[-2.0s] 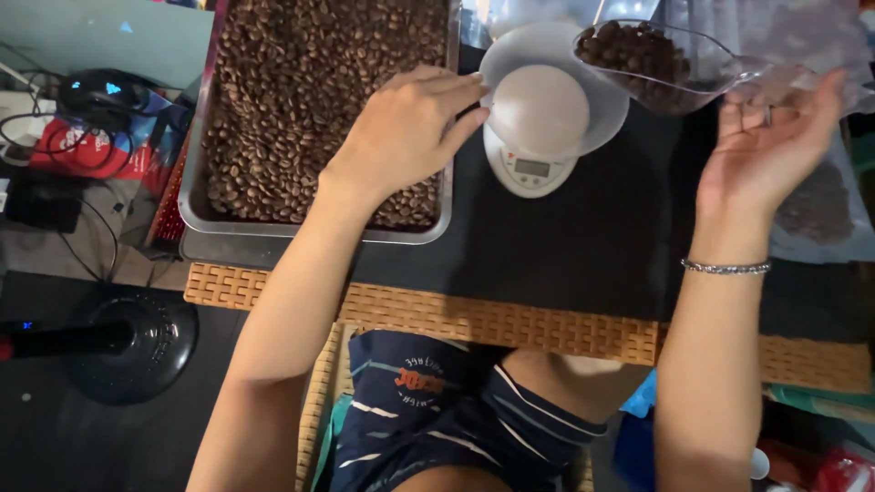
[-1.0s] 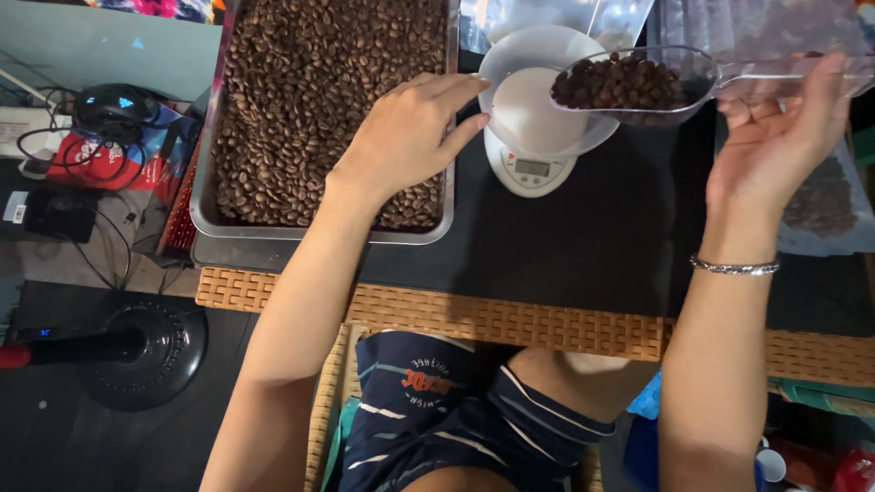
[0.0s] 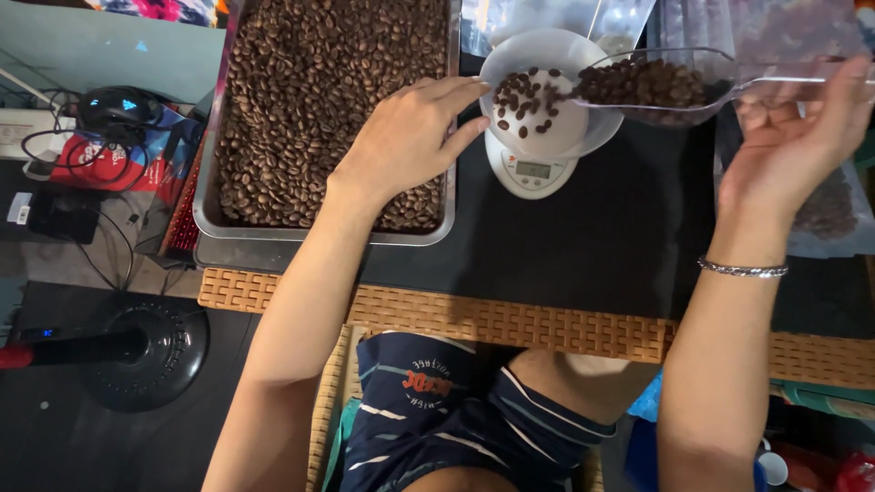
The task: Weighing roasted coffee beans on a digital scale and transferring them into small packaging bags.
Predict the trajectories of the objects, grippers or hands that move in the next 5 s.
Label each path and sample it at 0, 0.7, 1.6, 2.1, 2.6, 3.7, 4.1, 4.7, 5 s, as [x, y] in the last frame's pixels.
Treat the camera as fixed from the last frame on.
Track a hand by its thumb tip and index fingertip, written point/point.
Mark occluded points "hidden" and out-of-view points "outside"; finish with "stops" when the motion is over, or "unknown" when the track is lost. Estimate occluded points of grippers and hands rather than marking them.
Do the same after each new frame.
clear plastic scoop: [694, 86] [712, 92] [683, 102] [670, 82] [702, 88] [720, 75] [715, 84] [696, 92] [697, 89]
left hand: [483, 123]/[486, 83] [482, 122]/[483, 81] [481, 123]/[482, 81] [482, 122]/[483, 81] [481, 123]/[482, 82] [420, 29]/outside [405, 19]/outside [409, 18]/outside [412, 19]/outside
right hand: [848, 75]/[808, 75] [868, 92]/[846, 73] [845, 75]/[823, 68] [813, 71]/[800, 63] [854, 84]/[831, 65] [865, 95]/[845, 59] [867, 92]/[848, 71] [854, 86]/[824, 72] [848, 88]/[830, 68]

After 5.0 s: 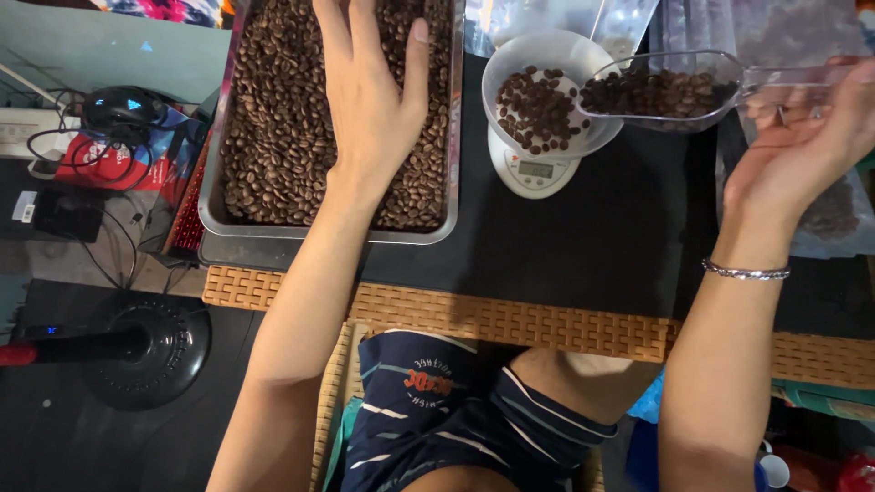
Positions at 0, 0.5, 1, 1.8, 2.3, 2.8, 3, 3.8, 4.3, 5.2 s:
clear plastic scoop: [699, 90] [689, 82] [699, 79] [686, 95] [694, 81] [678, 76] [675, 72] [678, 81] [705, 76] [713, 85]
left hand: [416, 20]/outside [424, 27]/outside [430, 29]/outside [470, 68]/[460, 27] [467, 75]/[463, 44] stops
right hand: [849, 89]/[831, 69] [839, 81]/[826, 65] [855, 79]/[818, 65] [845, 79]/[822, 71] [846, 77]/[828, 65] [807, 76]/[816, 67] [799, 75]/[800, 66] [815, 74]/[809, 68] [853, 77]/[830, 66] [865, 88]/[836, 60]

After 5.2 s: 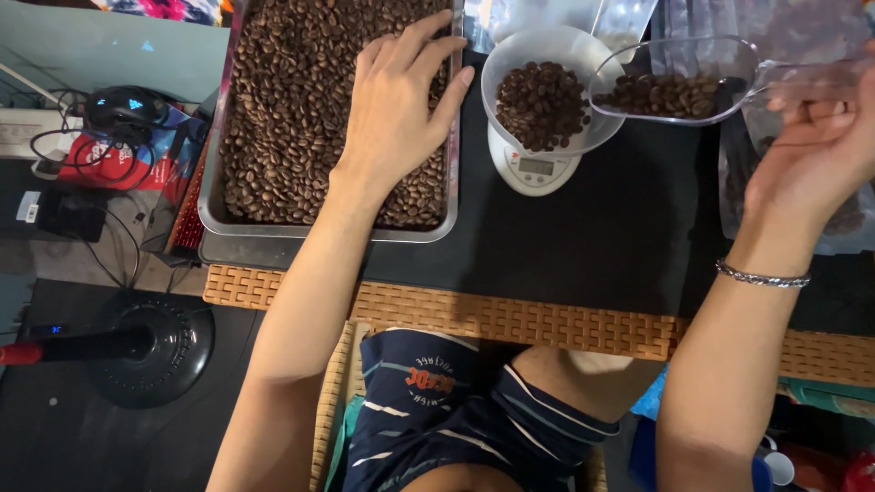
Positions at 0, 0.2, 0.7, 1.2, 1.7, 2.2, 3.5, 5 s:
clear plastic scoop: [715, 79] [712, 78] [697, 73] [718, 64] [615, 48] [424, 156] [395, 169] [395, 169]
left hand: [468, 73]/[461, 40] [469, 71]/[461, 40] [470, 72]/[462, 42] [471, 71]/[463, 41] [443, 53]/outside [336, 5]/outside [432, 36]/[433, 22] outside
right hand: [871, 81]/[841, 52] [864, 80]/[801, 90] [836, 73]/[817, 69] [865, 82]/[842, 71] [782, 73]/[733, 95] [453, 205]/[484, 204] [576, 85]/[563, 77] [682, 68]/[683, 57]

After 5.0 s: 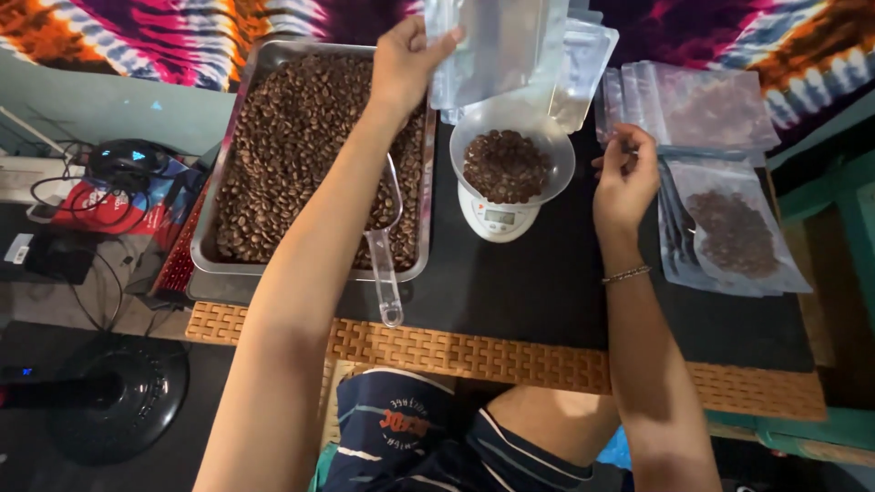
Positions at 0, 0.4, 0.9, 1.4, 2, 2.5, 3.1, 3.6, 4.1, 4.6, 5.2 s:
clear-front foil zip pouch: [485, 48] [415, 54] [485, 308] [513, 351] [500, 367] [490, 349] [488, 346] [490, 347] [491, 354] [493, 353] [500, 339]
left hand: [460, 32]/[448, 31] [389, 7]/outside [481, 252]/[496, 208] [508, 290]/[506, 301] [527, 306]/[515, 308] [507, 289]/[500, 294] [500, 287]/[481, 299] [509, 289]/[485, 293] [509, 289]/[492, 302] [506, 279]/[499, 294] [500, 240]/[544, 255]
right hand: [616, 141]/[616, 132] [630, 138]/[636, 130] [526, 317]/[542, 247] [540, 315]/[564, 285] [542, 305]/[552, 292] [534, 286]/[543, 282] [511, 287]/[516, 290] [525, 294]/[528, 297] [508, 292]/[520, 295] [485, 224]/[499, 308] [507, 205]/[491, 252]

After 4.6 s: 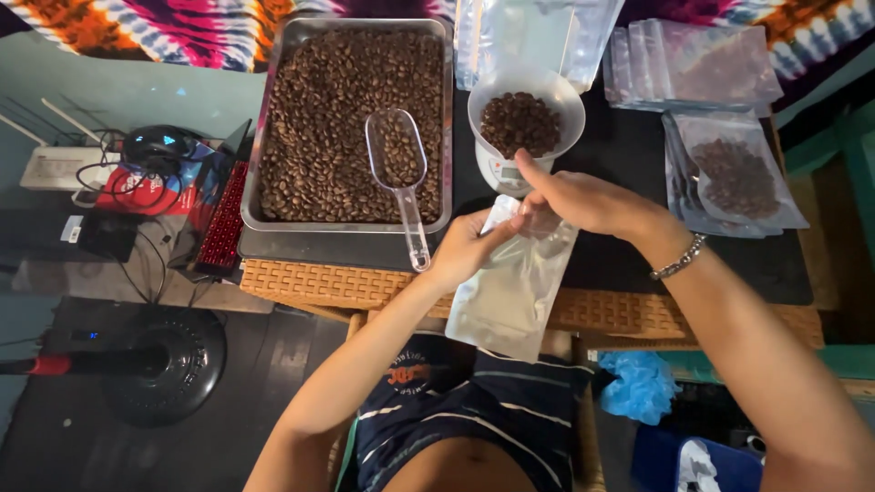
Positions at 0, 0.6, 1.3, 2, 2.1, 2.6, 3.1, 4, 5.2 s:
translucent plastic weighing bowl: [525, 116] [525, 116] [525, 116] [546, 92] [552, 89] [555, 89] [563, 92] [564, 101] [568, 104]
clear-front foil zip pouch: [514, 280] [520, 265] [516, 254] [519, 248] [527, 245] stops
left hand: [523, 219]/[517, 235] [518, 180]/[557, 194] [506, 162]/[562, 187] [519, 163]/[564, 184] [527, 161]/[570, 181] [524, 163]/[575, 181] [528, 155]/[577, 177] stops
right hand: [507, 157]/[519, 239] [526, 140]/[510, 192] [591, 96]/[568, 107] [603, 84]/[579, 108] [611, 75]/[585, 101] [618, 73]/[587, 81] [631, 79]/[602, 78] [642, 93]/[611, 82] [650, 101]/[623, 82]

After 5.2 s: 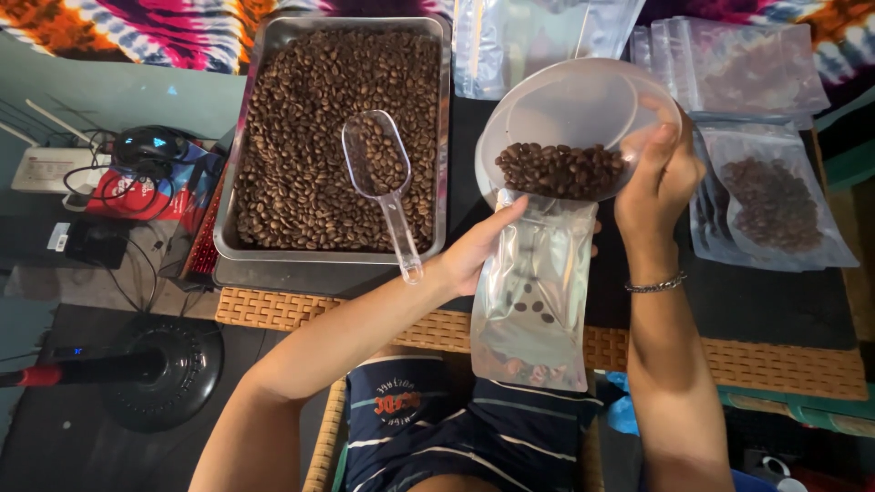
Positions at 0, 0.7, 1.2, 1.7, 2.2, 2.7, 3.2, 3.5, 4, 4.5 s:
left hand: [537, 189]/[587, 215] [537, 190]/[588, 216] [537, 190]/[588, 216] [541, 187]/[589, 214] [531, 198]/[584, 211] [530, 201]/[589, 216] [534, 201]/[586, 214] [537, 203]/[580, 208] [534, 205]/[581, 214] [528, 207]/[560, 210]
right hand: [677, 131]/[644, 102] [677, 134]/[646, 103] [677, 133]/[648, 101] [670, 129]/[646, 101] [669, 133]/[666, 96] [676, 134]/[669, 99] [678, 132]/[673, 97] [679, 135]/[678, 98] [679, 143]/[674, 106] [677, 147]/[635, 156]

